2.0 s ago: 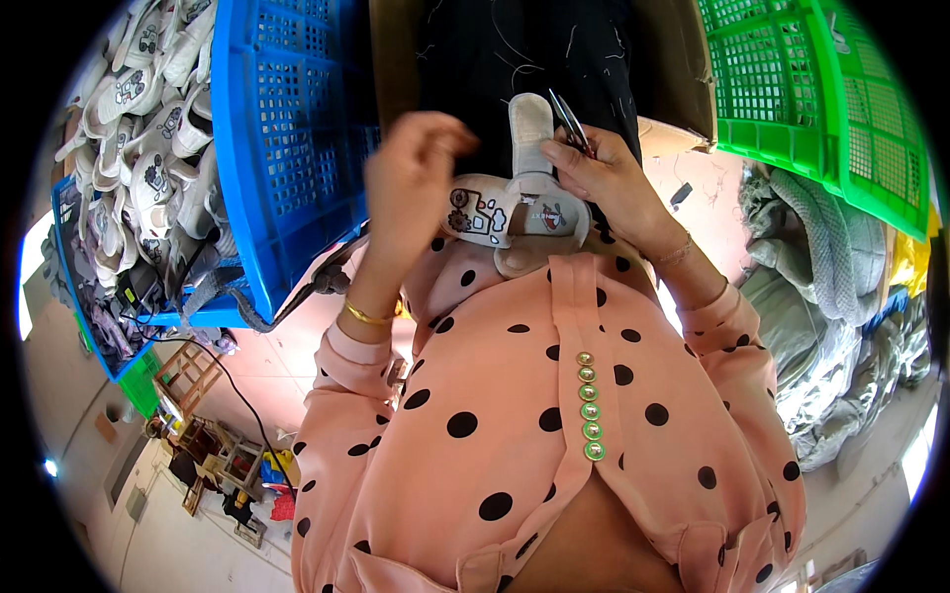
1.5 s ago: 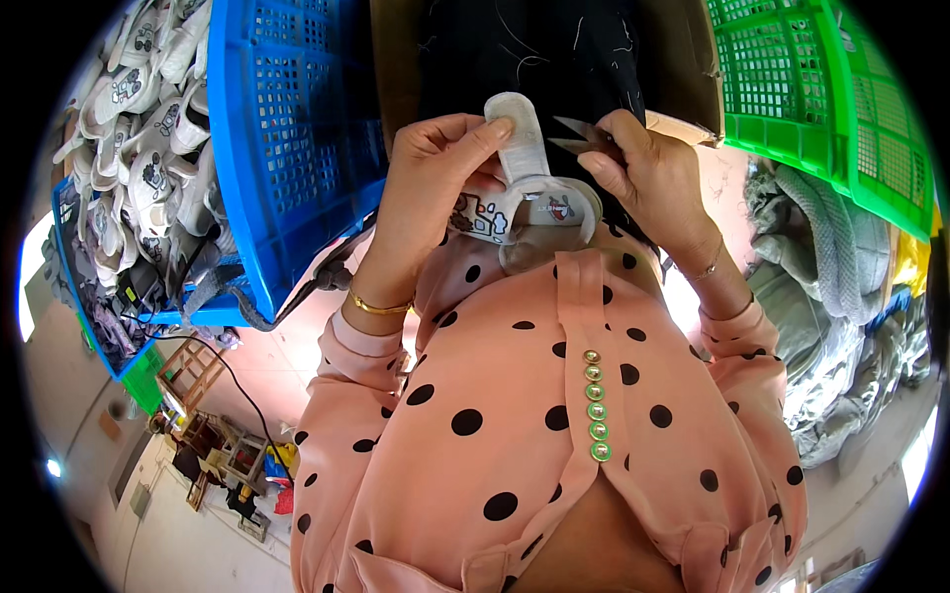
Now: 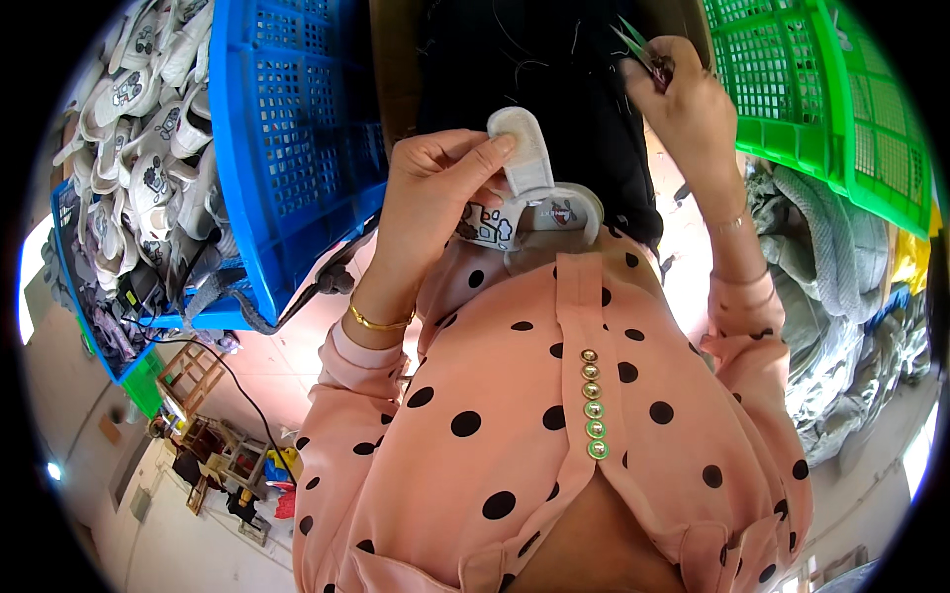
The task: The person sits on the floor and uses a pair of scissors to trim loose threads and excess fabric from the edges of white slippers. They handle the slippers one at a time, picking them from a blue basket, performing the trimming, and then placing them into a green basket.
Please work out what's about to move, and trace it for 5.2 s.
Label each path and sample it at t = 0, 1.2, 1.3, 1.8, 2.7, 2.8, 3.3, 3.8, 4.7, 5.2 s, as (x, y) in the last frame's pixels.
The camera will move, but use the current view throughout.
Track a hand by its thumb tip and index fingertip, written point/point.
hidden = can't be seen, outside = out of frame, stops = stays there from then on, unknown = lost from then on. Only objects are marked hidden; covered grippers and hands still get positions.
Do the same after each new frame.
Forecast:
white cartoon-print slipper with strap: (527, 213) (557, 175) (558, 171) (581, 100) outside outside outside (623, 17) (603, 98) (588, 101)
small metal thread scissors: (646, 56) (612, 103) (615, 96) (691, 20) outside outside (697, 74) (730, 42) (666, 27) (678, 39)
left hand: (512, 142)/(521, 150) (554, 132)/(555, 115) (555, 126)/(557, 109) (567, 12)/outside outside outside outside (455, 16)/outside (595, 66)/(614, 54) (555, 69)/(556, 6)
right hand: (611, 70)/(641, 55) (560, 98)/(570, 90) (562, 89)/(573, 79) outside outside outside (627, 65)/(671, 40) (690, 27)/(688, 42) (635, 35)/(624, 36) (643, 45)/(634, 40)

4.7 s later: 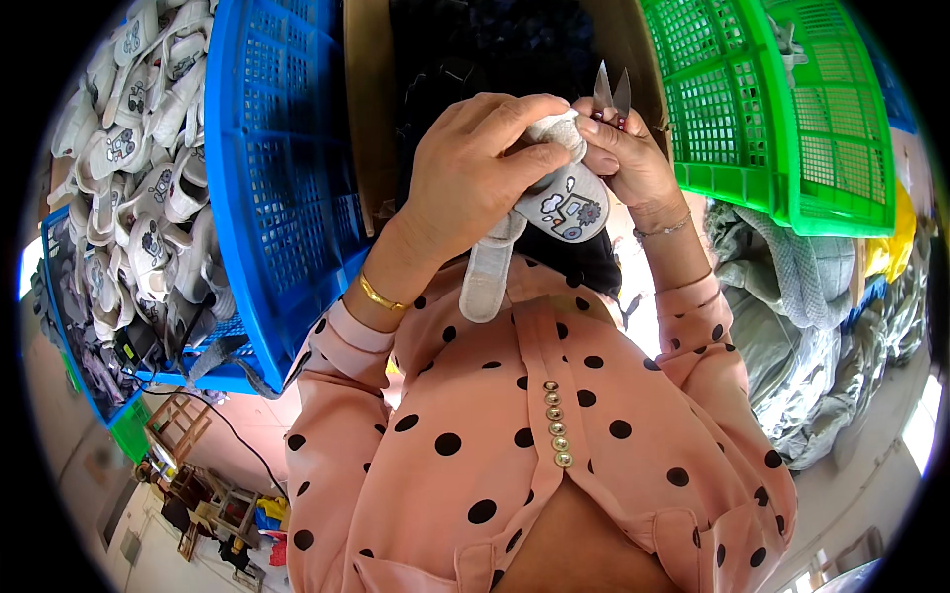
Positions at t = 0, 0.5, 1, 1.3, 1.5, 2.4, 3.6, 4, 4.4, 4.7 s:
white cartoon-print slipper with strap: (552, 185) (540, 190) (501, 185) (504, 196) (503, 195) (502, 207) (490, 213) (512, 217) (527, 271) (522, 272)
small metal thread scissors: (610, 107) (621, 116) (593, 145) (570, 171) (563, 168) (540, 174) (577, 181) (580, 151) (542, 194) (545, 203)
left hand: (544, 158)/(561, 147) (509, 170)/(509, 106) (476, 157)/(479, 116) (490, 170)/(480, 123) (492, 179)/(479, 128) (472, 191)/(469, 140) (452, 191)/(441, 148) (479, 217)/(478, 171) (505, 246)/(518, 230) (496, 244)/(497, 236)
right hand: (581, 119)/(572, 120) (589, 127)/(582, 121) (574, 168)/(598, 152) (560, 189)/(616, 187) (557, 187)/(614, 183) (562, 195)/(607, 188) (565, 207)/(598, 181) (551, 169)/(542, 182) (526, 213)/(524, 230) (528, 220)/(530, 235)

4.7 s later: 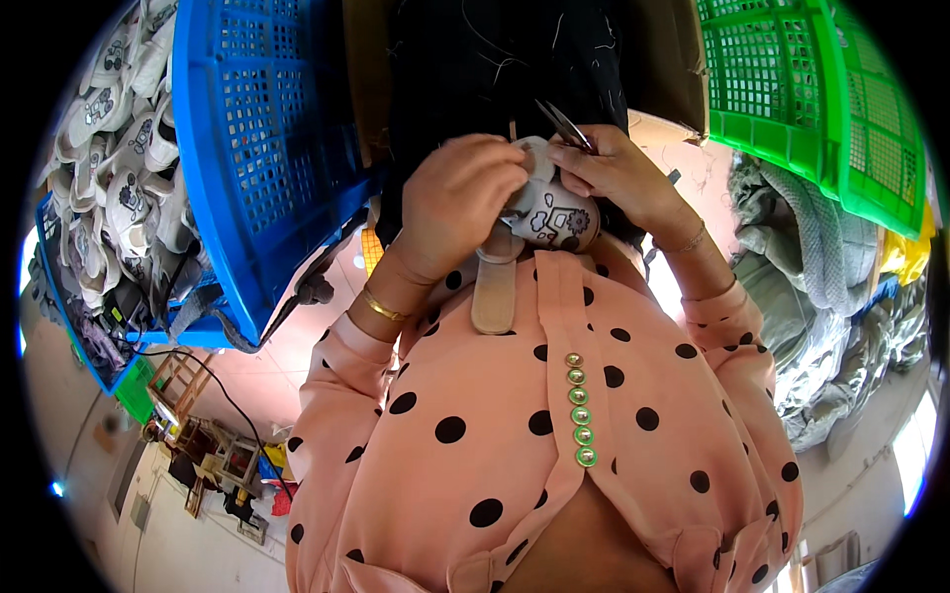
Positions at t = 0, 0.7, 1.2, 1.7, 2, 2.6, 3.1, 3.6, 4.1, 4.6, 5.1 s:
white cartoon-print slipper with strap: (540, 208) (504, 219) (500, 226) (502, 225) (503, 227) (502, 229) (499, 233) (506, 218) (507, 225) (496, 240) (491, 243)
small metal thread scissors: (570, 130) (565, 171) (536, 171) (538, 173) (531, 173) (532, 178) (517, 172) (598, 78) (551, 147) (557, 187) (550, 189)
left hand: (510, 172)/(512, 163) (498, 161)/(501, 164) (483, 171)/(493, 172) (482, 168)/(492, 169) (484, 171)/(494, 172) (483, 172)/(493, 174) (480, 176)/(491, 171) (471, 182)/(481, 173) (496, 179)/(507, 170) (478, 182)/(485, 180) (475, 191)/(484, 183)
right hand: (549, 148)/(550, 165) (552, 197)/(596, 170) (534, 191)/(580, 176) (539, 192)/(581, 178) (531, 194)/(575, 179) (531, 197)/(576, 183) (510, 186)/(531, 157) (560, 115)/(576, 101) (534, 178)/(527, 178) (539, 205)/(575, 180) (533, 206)/(574, 189)

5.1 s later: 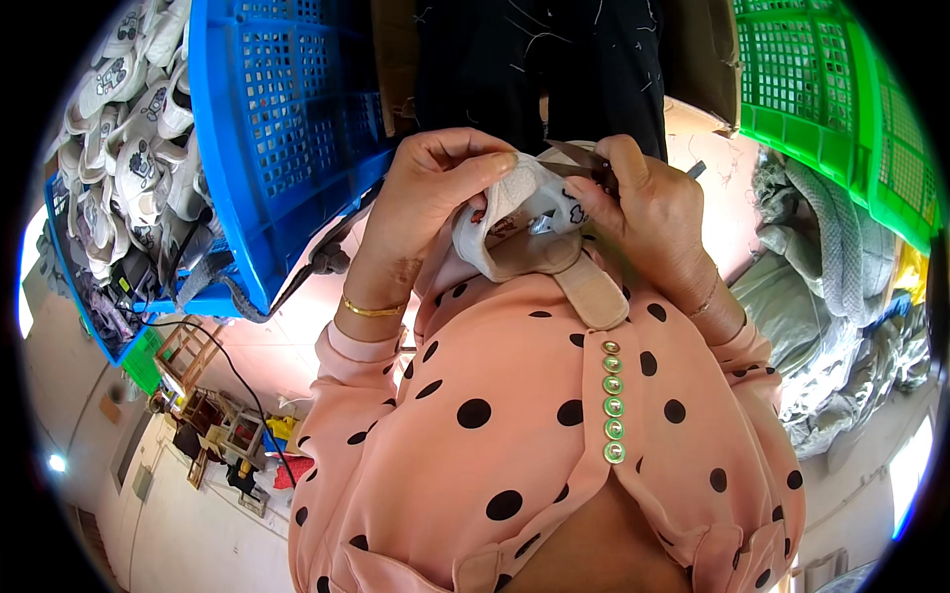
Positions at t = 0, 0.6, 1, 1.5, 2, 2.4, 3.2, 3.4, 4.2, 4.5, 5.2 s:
white cartoon-print slipper with strap: (521, 216) (521, 218) (522, 221) (522, 219) (520, 219) (524, 217) (527, 220) (532, 215) (546, 121) (563, 119) (558, 145)
small metal thread scissors: (585, 165) (574, 168) (561, 170) (570, 176) (556, 167) (569, 168) (564, 176) (588, 136) (632, 133) (632, 129) (569, 135)
left hand: (508, 161)/(516, 154) (504, 167)/(513, 159) (510, 169)/(519, 162) (504, 165)/(513, 155) (504, 165)/(514, 159) (499, 170)/(512, 159) (501, 176)/(515, 161) (512, 180)/(521, 164) (507, 167)/(517, 151) (515, 150)/(521, 123) (518, 148)/(513, 142)
right hand: (566, 181)/(608, 166) (548, 183)/(588, 158) (565, 174)/(565, 186) (564, 195)/(611, 184) (550, 188)/(598, 177) (566, 187)/(594, 184) (558, 193)/(598, 191) (580, 166)/(590, 165) (588, 155)/(575, 160) (598, 152)/(587, 160) (562, 165)/(600, 131)

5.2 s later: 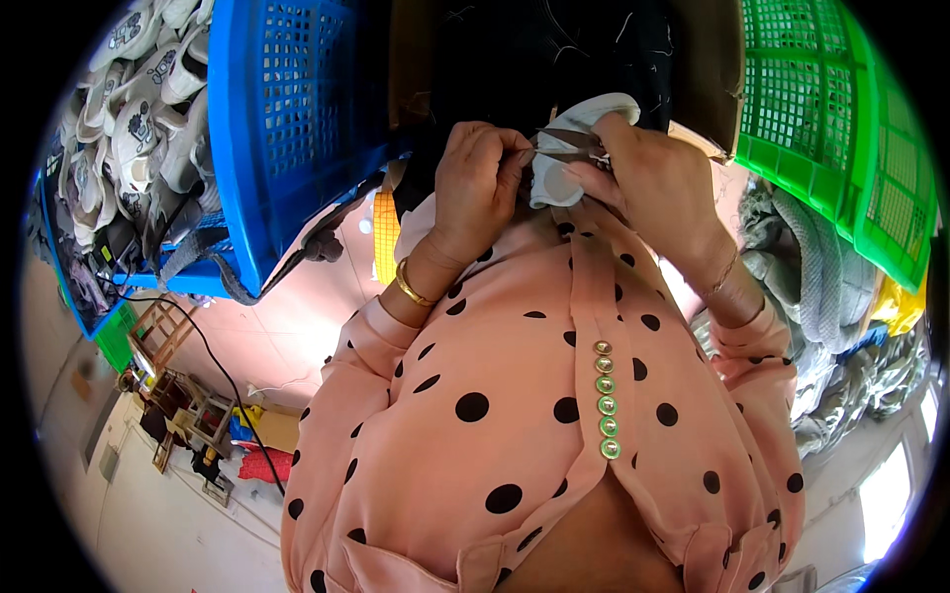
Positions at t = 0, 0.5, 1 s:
small metal thread scissors: (579, 147) (548, 146) (548, 136)
left hand: (525, 154)/(521, 148) (525, 154)/(516, 151) (496, 140)/(491, 141)
right hand: (569, 175)/(608, 147) (600, 166)/(590, 147) (575, 161)/(591, 123)

